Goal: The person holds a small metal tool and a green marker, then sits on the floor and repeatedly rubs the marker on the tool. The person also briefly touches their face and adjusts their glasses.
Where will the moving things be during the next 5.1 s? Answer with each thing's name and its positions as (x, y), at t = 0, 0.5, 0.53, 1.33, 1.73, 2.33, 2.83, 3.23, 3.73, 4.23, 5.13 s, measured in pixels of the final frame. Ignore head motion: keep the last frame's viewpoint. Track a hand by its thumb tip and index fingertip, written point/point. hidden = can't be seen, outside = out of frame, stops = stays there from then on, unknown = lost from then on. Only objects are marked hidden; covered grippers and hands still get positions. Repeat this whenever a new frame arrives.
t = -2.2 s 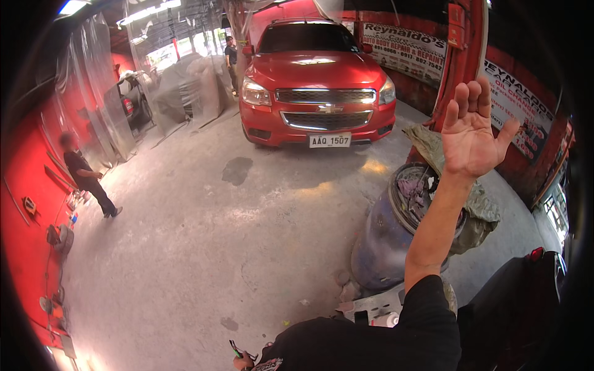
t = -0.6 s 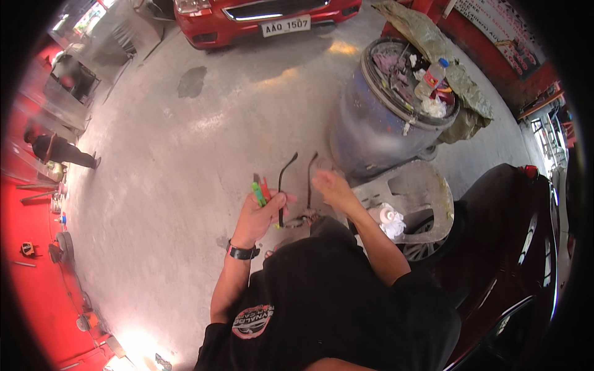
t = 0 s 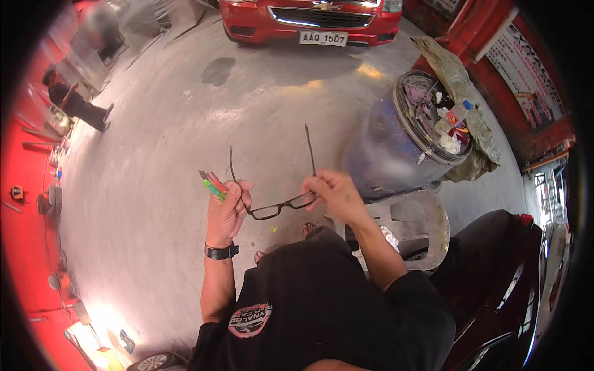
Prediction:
black-framed eyeglasses: (281, 206) (289, 256) (291, 256) hidden hidden hidden hidden hidden hidden hidden hidden
green utility knife: (215, 190) hidden hidden hidden hidden (260, 200) (260, 206) (264, 195) (297, 200) (298, 232) (256, 246)
small chrome piece with red backing: (218, 183) hidden hidden hidden hidden (263, 179) (266, 192) (274, 180) (268, 221) (226, 221) (222, 227)
left hand: (230, 185)/(247, 186) (218, 288)/(194, 314) (222, 290)/(195, 323) unknown
right hand: (308, 181)/(302, 189) (375, 255)/(352, 233) (385, 262)/(359, 236) (499, 315)/(524, 262) (491, 281)/(505, 246) (303, 186)/(302, 178) (284, 200)/(285, 188) (258, 199)/(264, 194) (306, 164)/(284, 168) (287, 196)/(280, 201) (242, 220)/(234, 218)

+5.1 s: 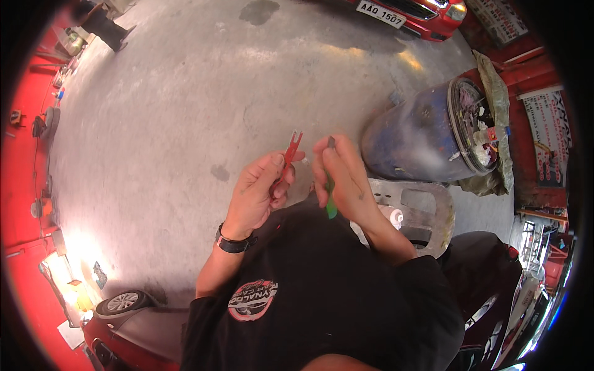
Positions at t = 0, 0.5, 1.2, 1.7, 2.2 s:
green utility knife: (330, 185) (326, 168) hidden hidden (327, 168)
small chrome piece with red backing: (290, 156) (290, 158) (309, 159) (310, 160) (310, 169)
left hand: (276, 157)/(299, 155) (288, 163)/(288, 154) (301, 166)/(305, 164) (301, 166)/(307, 164) (309, 168)/(314, 167)
right hand: (326, 152)/(309, 148) (328, 173)/(314, 164) (319, 161)/(316, 156) (325, 167)/(321, 156) (339, 152)/(334, 144)

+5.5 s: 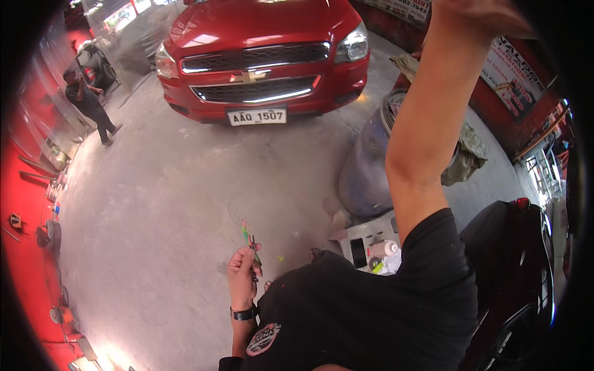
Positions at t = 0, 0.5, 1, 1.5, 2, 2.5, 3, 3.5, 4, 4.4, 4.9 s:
green utility knife: (247, 236) (264, 227) (271, 221) (257, 242) (240, 254) (243, 289) (245, 309) (258, 319) (250, 333) (243, 332) (233, 328)
small chrome piece with red backing: (253, 252) (269, 239) (272, 229) (259, 248) (246, 267) hidden hidden hidden hidden hidden hidden
left hand: (249, 250)/(255, 249) (265, 238)/(269, 237) (270, 227)/(274, 226) (255, 248)/(259, 245) (242, 269)/(245, 263) (258, 314)/(260, 317) (250, 312)/(253, 314) (262, 323)/(266, 324) (248, 329)/(254, 334) (246, 322)/(252, 328) (239, 329)/(245, 333)

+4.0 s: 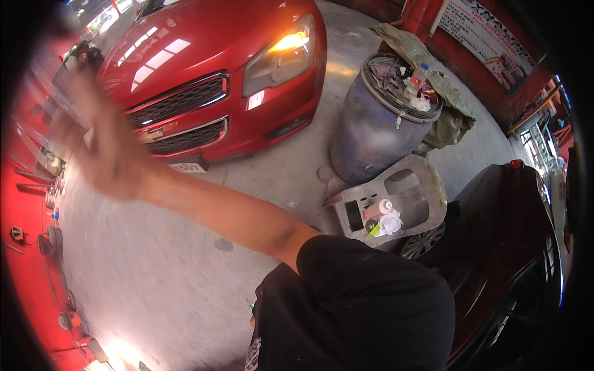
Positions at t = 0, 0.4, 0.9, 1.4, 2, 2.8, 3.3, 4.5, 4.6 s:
green utility knife: (251, 306) (244, 306) (233, 301) (236, 291) (299, 330) (256, 334) (267, 326) (300, 304) (302, 306)
small chrome piece with red backing: hidden hidden hidden (242, 291) (251, 311) (264, 335) (276, 330) (257, 334) (259, 334)
left hand: (248, 302)/(255, 307) (245, 295)/(252, 300) (239, 301)/(245, 304) (246, 296)/(248, 295) (301, 328)/(305, 329) (264, 338)/(265, 333) (273, 335)/(278, 331) (259, 340)/(259, 336) (260, 339)/(261, 335)
right hand: (58, 127)/(70, 92) (65, 196)/(61, 145) (234, 288)/(230, 281) (250, 85)/(228, 72) (94, 283)/(75, 218) (263, 312)/(258, 306) (260, 320)/(256, 324) (272, 294)/(268, 303) (274, 295)/(271, 303)

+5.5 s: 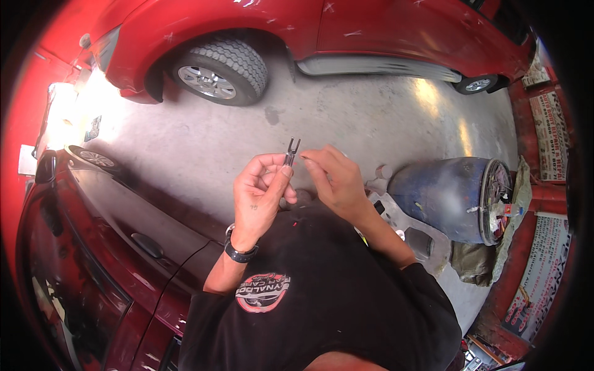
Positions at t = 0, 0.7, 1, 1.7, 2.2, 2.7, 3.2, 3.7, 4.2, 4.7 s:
green utility knife: (307, 160) hidden hidden hidden hidden hidden hidden (422, 198) (419, 199) (416, 206)
small chrome piece with red backing: (289, 161) (348, 174) (367, 182) (392, 195) (409, 198) (418, 199) (415, 193) (412, 197) stops
left hand: (287, 168)/(287, 159) (346, 180)/(346, 177) (365, 187)/(364, 184) (392, 197)/(390, 189) (408, 202)/(409, 195) (415, 203)/(418, 195) (413, 198)/(412, 186) (408, 196)/(413, 194) (408, 200)/(410, 195) (405, 200)/(407, 194)
right hand: (309, 165)/(306, 157) (355, 174)/(352, 166) (370, 182)/(368, 175) (392, 189)/(395, 183) (405, 192)/(409, 187) (414, 196)/(416, 190) (420, 194)/(423, 189) (423, 202)/(425, 198) (420, 205)/(422, 202) (419, 206)/(422, 204)

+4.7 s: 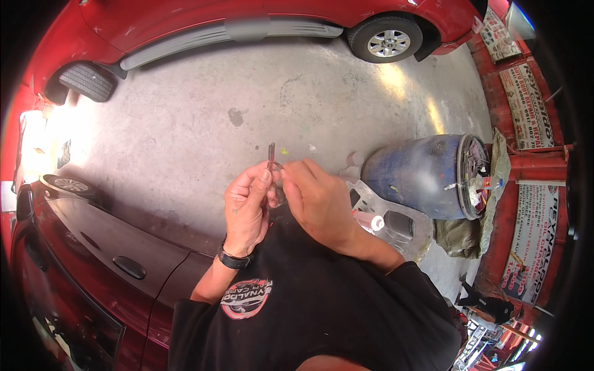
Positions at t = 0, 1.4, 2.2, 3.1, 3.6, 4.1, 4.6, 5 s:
green utility knife: (280, 181) (279, 114) (275, 59) (59, 84) (37, 99) hidden hidden hidden
small chrome piece with red backing: (271, 165) (225, 124) (108, 80) (41, 139) (28, 142) hidden hidden hidden
left hand: (263, 174)/(273, 164) (223, 138)/(232, 125) (106, 92)/(116, 81) (41, 140)/(43, 137) (28, 141)/(29, 139) unknown
right hand: (287, 180)/(293, 177) (277, 108)/(278, 114) (267, 55)/(272, 64) (57, 87)/(60, 88) (37, 100)/(39, 100) (93, 92)/(95, 90) (71, 107)/(74, 105) (51, 106)/(52, 107)

